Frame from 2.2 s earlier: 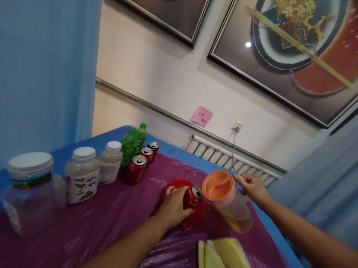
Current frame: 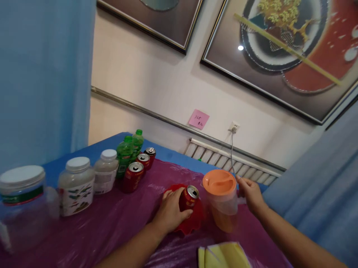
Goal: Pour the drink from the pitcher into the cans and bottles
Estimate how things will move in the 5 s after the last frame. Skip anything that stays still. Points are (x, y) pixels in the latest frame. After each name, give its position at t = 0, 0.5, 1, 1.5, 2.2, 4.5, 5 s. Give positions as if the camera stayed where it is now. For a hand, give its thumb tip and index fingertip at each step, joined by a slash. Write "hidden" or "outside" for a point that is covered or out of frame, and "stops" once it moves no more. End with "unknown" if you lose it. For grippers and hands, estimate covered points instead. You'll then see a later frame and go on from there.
clear pitcher with orange lid: (222, 199) (224, 195) (229, 193) stops
red drink can: (189, 199) (186, 194) (188, 196) (191, 199) (220, 215) (262, 202) (262, 202)
left hand: (188, 212)/(187, 190) (188, 203)/(184, 183) (189, 206)/(187, 184) (190, 208)/(189, 187) (191, 209)/(191, 188) unknown
right hand: (236, 176)/(242, 191) (245, 184)/(246, 198) (267, 196)/(254, 197) (194, 216)/(201, 193) (216, 224)/(223, 203) (288, 216)/(285, 217) (238, 250)/(232, 245)

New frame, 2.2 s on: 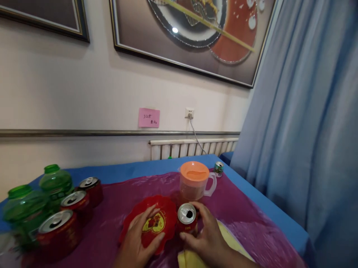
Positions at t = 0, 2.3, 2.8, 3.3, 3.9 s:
red drink can: (187, 222) (227, 177) stops
right hand: (184, 235)/(187, 207) (248, 177)/(247, 178) (212, 245)/(208, 241) unknown

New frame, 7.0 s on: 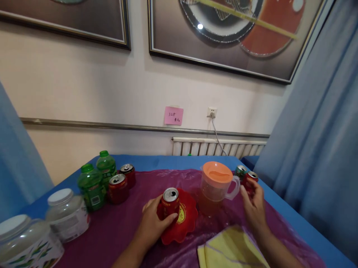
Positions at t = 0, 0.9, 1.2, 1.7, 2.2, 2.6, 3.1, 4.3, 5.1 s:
clear pitcher with orange lid: (215, 188) (212, 193) (210, 195) (204, 199) stops
red drink can: (170, 205) (168, 209) (169, 211) (168, 213) stops
left hand: (173, 213)/(167, 196) (172, 219)/(167, 199) (174, 222)/(169, 201) (173, 225)/(170, 204) (173, 226)/(170, 204) (174, 227)/(170, 205) stops

